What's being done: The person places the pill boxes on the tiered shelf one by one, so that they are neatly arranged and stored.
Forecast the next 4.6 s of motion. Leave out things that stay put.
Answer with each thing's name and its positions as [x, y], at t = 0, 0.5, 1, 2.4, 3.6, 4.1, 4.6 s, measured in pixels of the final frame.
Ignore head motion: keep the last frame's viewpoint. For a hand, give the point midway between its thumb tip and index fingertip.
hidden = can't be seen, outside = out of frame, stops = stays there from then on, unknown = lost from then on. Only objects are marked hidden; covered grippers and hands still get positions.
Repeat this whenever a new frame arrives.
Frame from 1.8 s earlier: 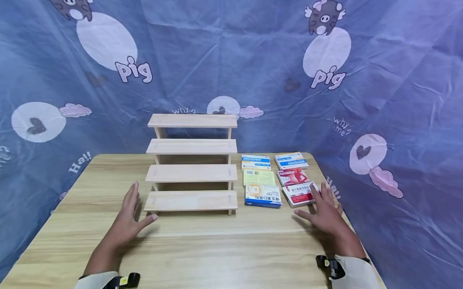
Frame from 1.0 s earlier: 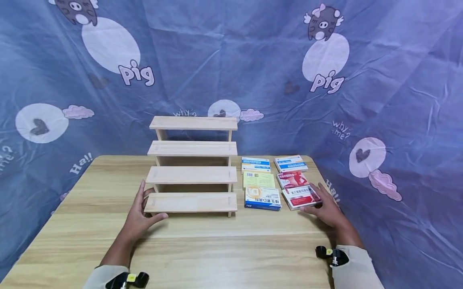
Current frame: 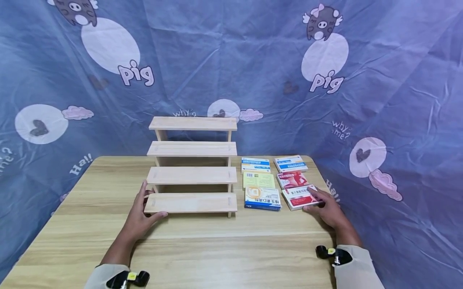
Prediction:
white and red pill box: [301, 197] [301, 197] [301, 197] [305, 191] [280, 140] [271, 127] [252, 115]
right hand: [312, 199] [313, 200] [314, 200] [318, 193] [292, 142] [282, 128] [261, 118]

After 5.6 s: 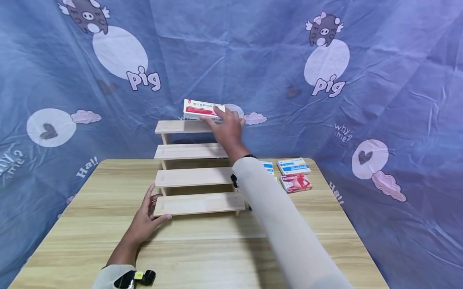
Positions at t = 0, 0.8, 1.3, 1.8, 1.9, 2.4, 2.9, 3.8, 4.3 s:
white and red pill box: [204, 110] [185, 115] [183, 121] stops
right hand: [211, 110] [191, 114] [189, 119] [187, 122] [187, 122] [193, 120] [212, 120] [250, 131] [267, 142]

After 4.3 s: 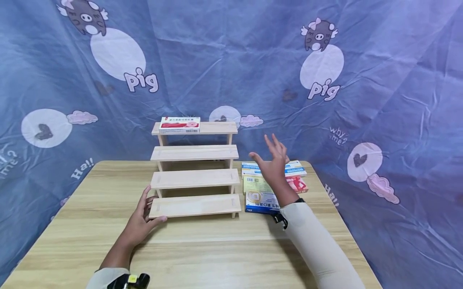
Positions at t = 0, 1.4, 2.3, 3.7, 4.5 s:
right hand: [264, 144] [300, 165] [307, 175] [303, 187] [303, 187]

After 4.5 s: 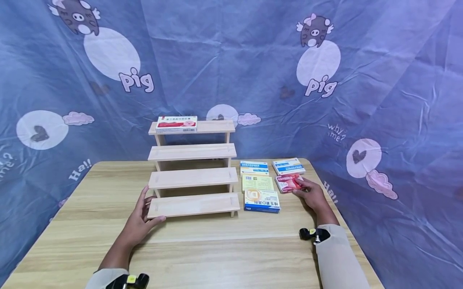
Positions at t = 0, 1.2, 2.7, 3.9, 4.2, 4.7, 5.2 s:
small red pill box: [289, 183] [293, 174] [280, 146] [258, 121] [250, 119] [229, 118] [218, 120]
right hand: [302, 185] [305, 179] [292, 149] [268, 124] [260, 122] [238, 120] [228, 121]

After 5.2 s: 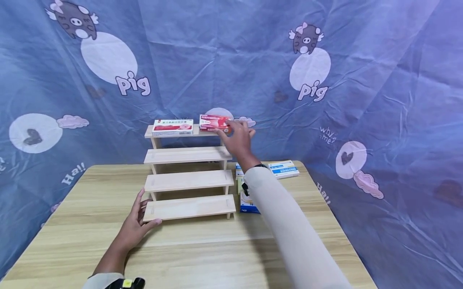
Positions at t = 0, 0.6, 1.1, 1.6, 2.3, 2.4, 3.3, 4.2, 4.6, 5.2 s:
right hand: [224, 124] [220, 126] [228, 124] [238, 130] [254, 142] [258, 143] [282, 151] [295, 166] [296, 170] [294, 172]

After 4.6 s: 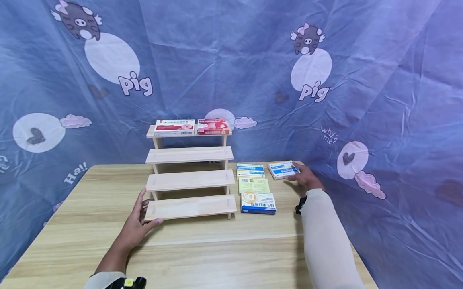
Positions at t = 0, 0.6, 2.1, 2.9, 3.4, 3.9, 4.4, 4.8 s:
white and blue pill box: [284, 169] [283, 169] [284, 169] [285, 167] [285, 161] [284, 156] [280, 152] [273, 152]
right hand: [297, 171] [294, 173] [296, 173] [299, 171] [298, 165] [296, 161] [292, 157] [287, 157]

